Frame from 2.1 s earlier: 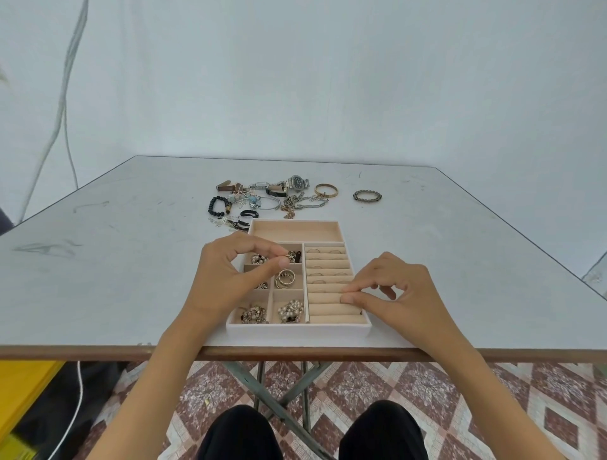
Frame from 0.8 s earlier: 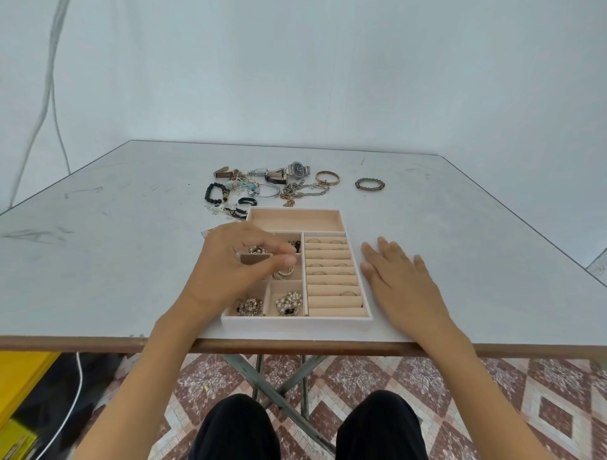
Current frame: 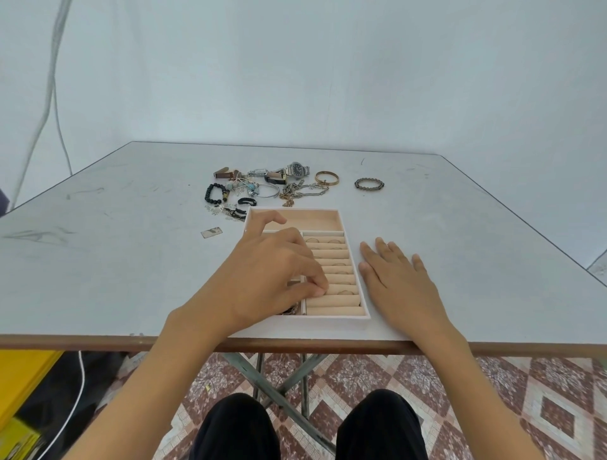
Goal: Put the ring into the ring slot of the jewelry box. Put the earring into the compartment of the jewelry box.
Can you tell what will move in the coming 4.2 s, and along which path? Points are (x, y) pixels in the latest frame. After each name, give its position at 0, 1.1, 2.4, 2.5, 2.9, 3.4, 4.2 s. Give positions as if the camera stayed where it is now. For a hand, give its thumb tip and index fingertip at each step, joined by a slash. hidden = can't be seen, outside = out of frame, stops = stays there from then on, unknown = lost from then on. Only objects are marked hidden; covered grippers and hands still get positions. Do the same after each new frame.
black cord necklace: (247, 202) (247, 202) (247, 202) (247, 202) (247, 202) (243, 199) (202, 166)
left hand: (328, 290)/(328, 290) (324, 291)/(329, 290) (323, 291)/(332, 286) (304, 270)/(319, 262) (224, 184)/(230, 181) (254, 198)/(254, 195) (203, 162)/(215, 154)
right hand: (364, 260)/(363, 236) (365, 260)/(363, 237) (364, 260)/(363, 236) (364, 260)/(363, 235) (364, 260)/(362, 234) (369, 256)/(360, 230) (324, 199)/(318, 200)

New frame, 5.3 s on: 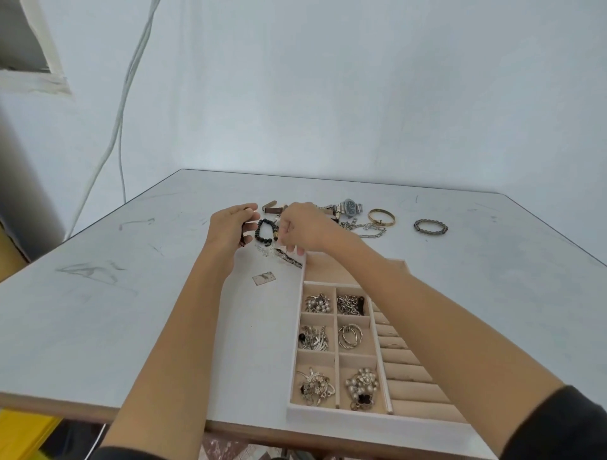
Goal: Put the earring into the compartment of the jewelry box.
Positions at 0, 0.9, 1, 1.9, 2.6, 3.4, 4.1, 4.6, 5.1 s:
black cord necklace: (243, 235) (291, 271) (292, 283) (285, 284) (287, 285) (309, 318) (319, 343) stops
pale dangling earring: (283, 245) (352, 307) (356, 335) (356, 383) (361, 386) stops
left hand: (249, 213)/(258, 206) (296, 244)/(295, 227) (297, 255)/(295, 236) (286, 251)/(284, 238) (288, 253)/(286, 240) (310, 282)/(306, 268) (330, 330)/(334, 313) (329, 329)/(340, 320) (328, 335)/(331, 330)
right hand: (289, 235)/(288, 244) (363, 298)/(357, 294) (366, 319)/(359, 315) (348, 370)/(335, 360) (350, 353)/(338, 346) (446, 339)/(444, 298) stops

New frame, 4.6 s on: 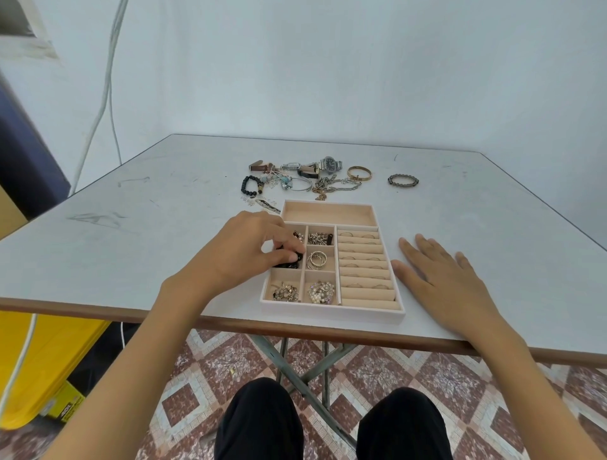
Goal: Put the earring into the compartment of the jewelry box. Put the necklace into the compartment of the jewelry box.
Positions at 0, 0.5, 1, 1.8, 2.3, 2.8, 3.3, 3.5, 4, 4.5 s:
gold chain necklace: (321, 195) (321, 195) (321, 195) (321, 195) (321, 195) (321, 195) (321, 195) (322, 193) (320, 185) (286, 142)
left hand: (298, 254)/(307, 247) (297, 258)/(300, 255) (295, 254)/(303, 249) (335, 257)/(328, 241) (335, 259)/(334, 253) (274, 213)/(277, 214) (329, 192)/(316, 192) (324, 196)/(314, 191) (315, 191)/(307, 188) (280, 140)/(286, 144)
right hand: (396, 261)/(401, 233) (395, 262)/(401, 234) (396, 262)/(400, 234) (396, 262)/(400, 234) (395, 262)/(401, 233) (394, 258)/(397, 237) (361, 195)/(364, 198) (363, 189)/(362, 193) (361, 186)/(357, 188) (359, 188)/(354, 189)

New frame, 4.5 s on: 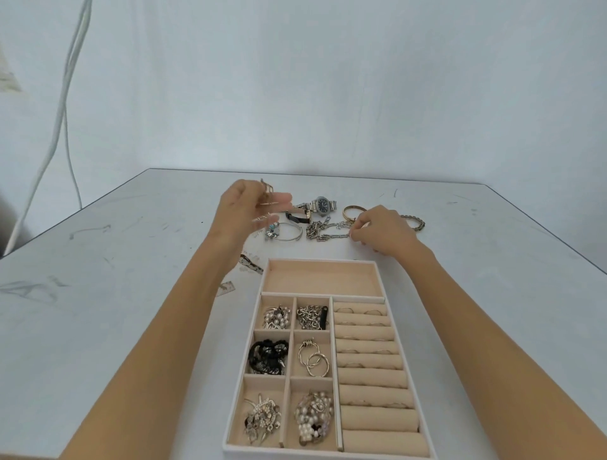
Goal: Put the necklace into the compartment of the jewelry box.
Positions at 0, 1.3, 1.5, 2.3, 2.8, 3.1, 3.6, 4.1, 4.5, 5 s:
gold chain necklace: (267, 193) (232, 188) (233, 190) (236, 183) (256, 287) (252, 386) (265, 390) (267, 398) (261, 398) (261, 398)
silver link chain necklace: (329, 230) (342, 224) (353, 202) (386, 144) (421, 172) (427, 180) (416, 191) (396, 198) (393, 192) (376, 188)
left hand: (260, 187)/(268, 191) (224, 185)/(241, 175) (223, 185)/(242, 175) (227, 166)/(244, 169) (257, 262)/(266, 290) (265, 328)/(289, 339) (266, 371)/(289, 371) (263, 398)/(285, 384) (218, 325)/(235, 305) (220, 340)/(241, 315)
right hand: (357, 236)/(351, 237) (336, 188)/(332, 203) (367, 150)/(368, 155) (428, 7)/(457, 6) (476, 3)/(512, 21) (477, 19)/(541, 18) (466, 22)/(525, 22) (451, 7)/(464, 30) (442, 4)/(453, 27) (403, 50)/(403, 76)

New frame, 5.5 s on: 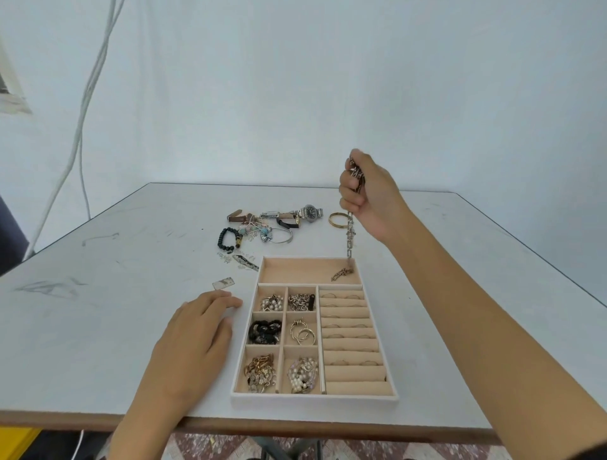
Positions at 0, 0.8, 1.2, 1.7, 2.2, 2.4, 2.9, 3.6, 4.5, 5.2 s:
silver link chain necklace: (349, 237) (337, 264) (334, 266) (334, 272) (332, 271) (333, 271) (329, 271) (331, 272) (338, 279) (336, 278)
right hand: (351, 155)/(352, 171) (317, 229)/(323, 244) (320, 247)/(323, 250) (340, 265)/(330, 259) (351, 262)/(319, 263) (348, 255)/(320, 261) (350, 264)/(314, 262) (340, 276)/(316, 276) (323, 275)/(329, 263) (330, 280)/(322, 274)

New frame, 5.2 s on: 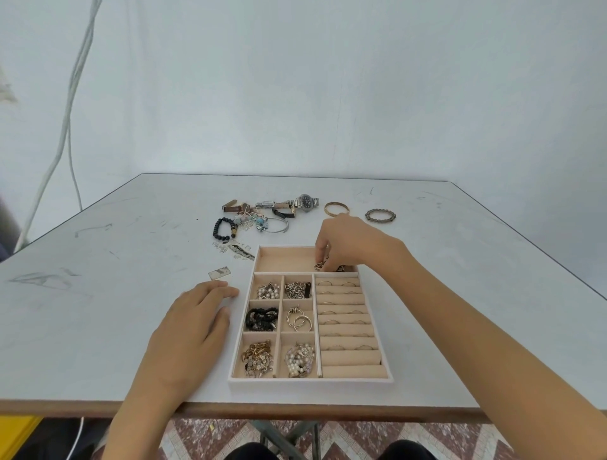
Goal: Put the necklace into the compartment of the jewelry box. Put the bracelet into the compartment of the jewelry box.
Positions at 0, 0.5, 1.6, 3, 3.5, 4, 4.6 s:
silver bangle with blue charm: (271, 225) (271, 225) (271, 225) (272, 214) (293, 209) (304, 222) (340, 256)
gray-brown beaded bracelet: (380, 215) (380, 215) (380, 215) (380, 215) (377, 224) (375, 230) (365, 199)
left hand: (221, 306)/(238, 288) (223, 305)/(239, 290) (225, 269)/(237, 262) (272, 216)/(262, 221) (291, 213)/(280, 217) (309, 223)/(293, 224) (350, 262)/(328, 259)
right hand: (326, 268)/(318, 262) (317, 266)/(316, 255) (352, 241)/(345, 245) (343, 220)/(334, 214) (360, 220)/(368, 216) (377, 225)/(375, 220) (373, 192)/(377, 192)

